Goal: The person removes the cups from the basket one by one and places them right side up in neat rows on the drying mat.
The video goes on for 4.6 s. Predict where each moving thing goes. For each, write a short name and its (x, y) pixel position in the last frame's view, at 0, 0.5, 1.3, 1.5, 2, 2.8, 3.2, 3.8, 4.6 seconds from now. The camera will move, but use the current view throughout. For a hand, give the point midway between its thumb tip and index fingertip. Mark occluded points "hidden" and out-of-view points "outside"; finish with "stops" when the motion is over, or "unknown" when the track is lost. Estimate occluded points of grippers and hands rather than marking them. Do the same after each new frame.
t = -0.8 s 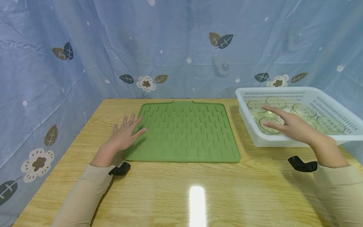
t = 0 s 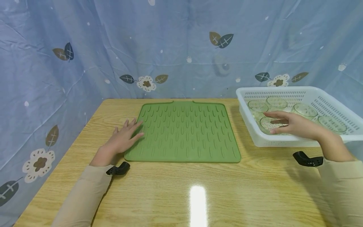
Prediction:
clear green glass cup: (269, 128) (269, 128) (269, 128) (269, 128) (268, 127) (271, 122) (272, 119) (275, 114) (268, 109)
right hand: (269, 122) (270, 123) (269, 126) (269, 127) (270, 125) (275, 119) (275, 116) (277, 111) (267, 106)

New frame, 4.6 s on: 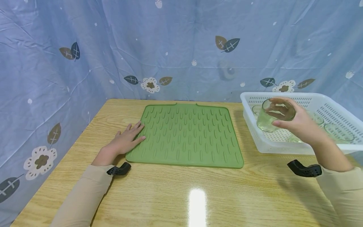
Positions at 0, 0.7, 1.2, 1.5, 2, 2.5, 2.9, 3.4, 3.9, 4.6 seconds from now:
clear green glass cup: (273, 115) (252, 111) (232, 113) (220, 114) (199, 116) (184, 116) (177, 115) (170, 114) (166, 113) (162, 114)
right hand: (272, 111) (251, 105) (229, 106) (217, 108) (194, 111) (181, 111) (173, 109) (166, 109) (162, 107) (159, 108)

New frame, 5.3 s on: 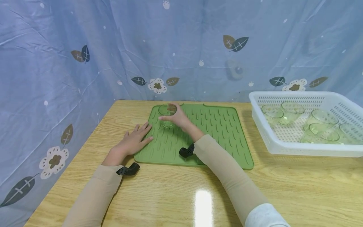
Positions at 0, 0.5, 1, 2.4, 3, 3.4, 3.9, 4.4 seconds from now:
right hand: (165, 110) (165, 110) (168, 110) (185, 109) (200, 116) (217, 122) (242, 118) (268, 117)

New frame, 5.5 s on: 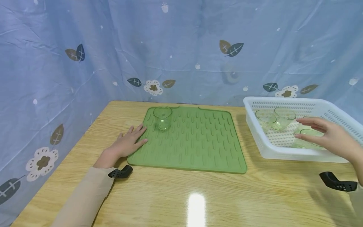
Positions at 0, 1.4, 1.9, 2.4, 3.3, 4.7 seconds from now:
clear green glass cup: (307, 140) (307, 140) (307, 140) (305, 138) (302, 132) (297, 124)
right hand: (299, 128) (311, 137) unknown

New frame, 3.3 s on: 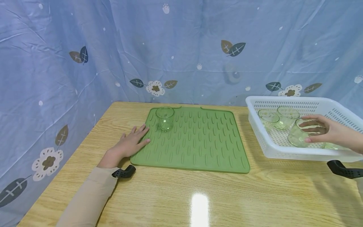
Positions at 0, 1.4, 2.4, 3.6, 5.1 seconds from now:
clear green glass cup: (305, 132) (300, 123) (285, 117) (252, 113) (200, 126)
right hand: (302, 128) (299, 119) (284, 113) (250, 107) (196, 121)

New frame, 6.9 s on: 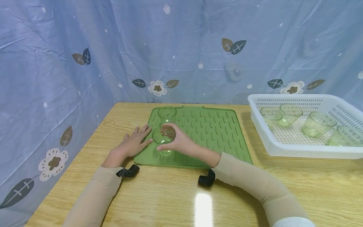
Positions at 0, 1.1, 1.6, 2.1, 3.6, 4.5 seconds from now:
right hand: (160, 136) (161, 138) (162, 138) (166, 138) (208, 125) (249, 116)

